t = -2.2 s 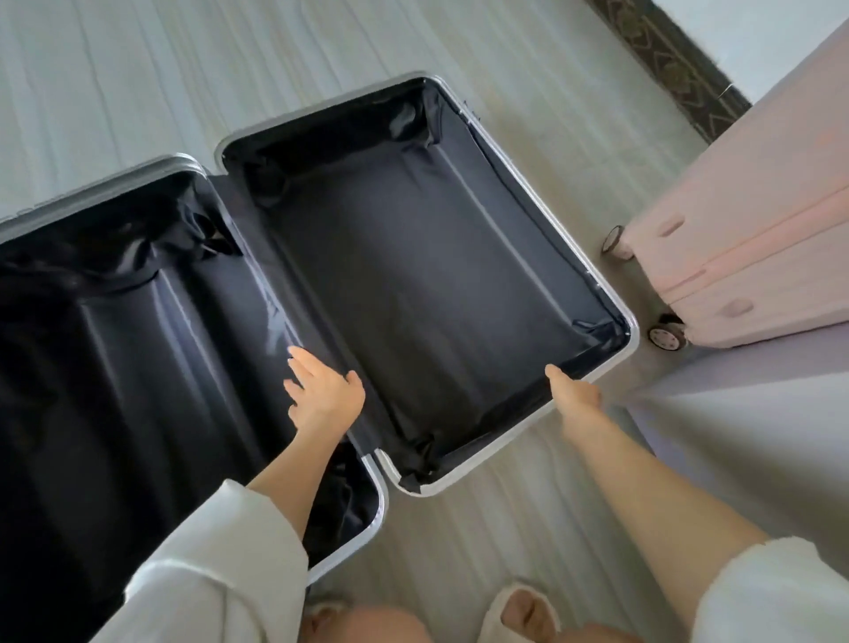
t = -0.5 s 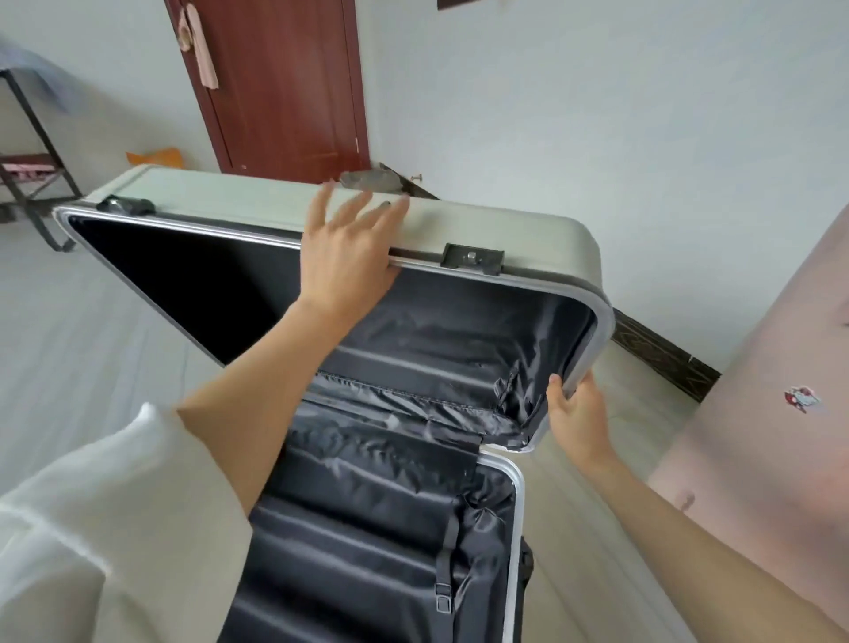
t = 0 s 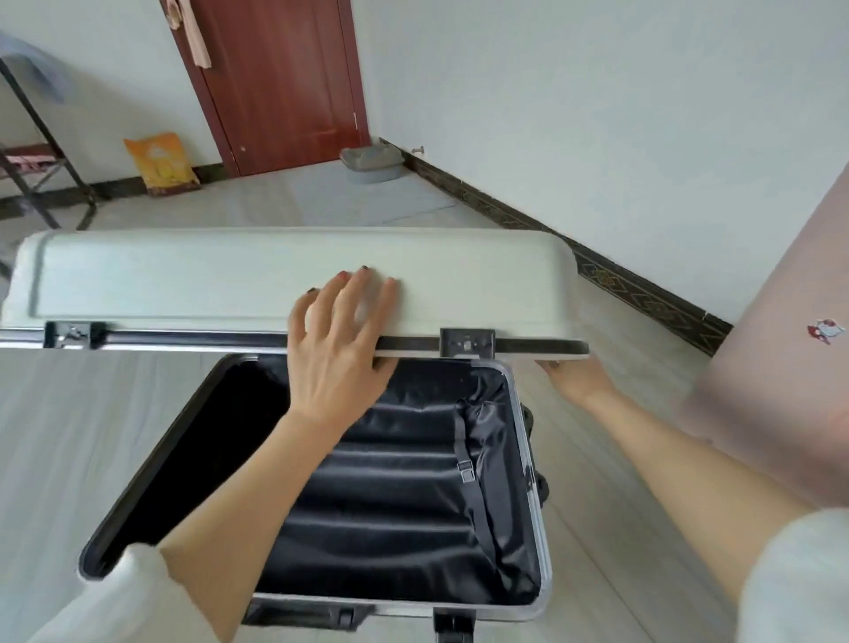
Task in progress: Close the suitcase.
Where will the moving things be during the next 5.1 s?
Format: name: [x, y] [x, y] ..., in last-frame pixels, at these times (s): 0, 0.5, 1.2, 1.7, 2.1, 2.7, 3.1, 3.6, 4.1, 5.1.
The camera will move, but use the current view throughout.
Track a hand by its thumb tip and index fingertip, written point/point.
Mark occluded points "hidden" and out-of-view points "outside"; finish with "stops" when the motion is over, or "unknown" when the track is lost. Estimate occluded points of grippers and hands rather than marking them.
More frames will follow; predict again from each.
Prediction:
white ribbed hard-shell suitcase: [318, 391] [299, 440] [303, 455] [311, 444] [311, 441] [342, 415] [354, 453] [353, 451] [359, 444] [335, 460]
left hand: [383, 338]/[385, 283] [397, 563]/[388, 505] [405, 529]/[383, 483] [411, 515]/[382, 457] [412, 509]/[384, 454] [296, 482]/[253, 440] [296, 573]/[276, 511] outside/[266, 560] [274, 635]/[272, 553] [387, 506]/[366, 464]
right hand: [535, 354]/[535, 359] [549, 461]/[531, 434] [456, 608]/[460, 540] [464, 549]/[470, 528] [464, 533]/[475, 535] [472, 508]/[468, 481] [373, 588]/[358, 559] [406, 599]/[377, 556] [398, 592]/[371, 553] [466, 461]/[467, 440]

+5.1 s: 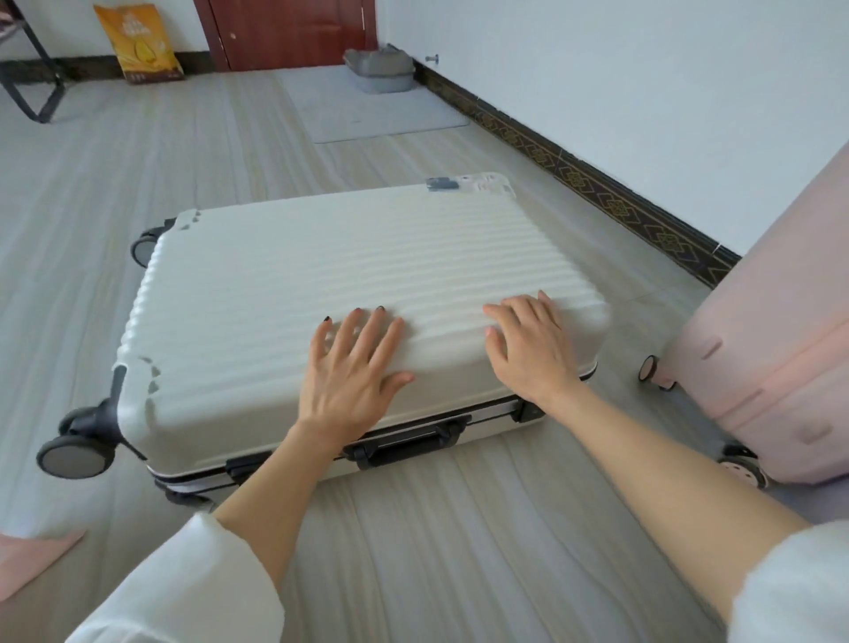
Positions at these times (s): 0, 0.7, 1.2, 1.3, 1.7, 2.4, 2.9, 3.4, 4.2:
white ribbed hard-shell suitcase: [358, 318] [328, 348] [359, 340] [357, 340] [340, 333] [317, 15] hidden outside outside
left hand: [410, 364]/[386, 331] [446, 326]/[436, 293] [532, 345]/[512, 306] [531, 345]/[512, 306] [530, 369]/[508, 327] outside unknown
right hand: [491, 330]/[490, 316] [553, 318]/[537, 307] [548, 400]/[550, 412] [545, 404]/[552, 410] [572, 416]/[578, 415] [713, 102]/[724, 112] unknown

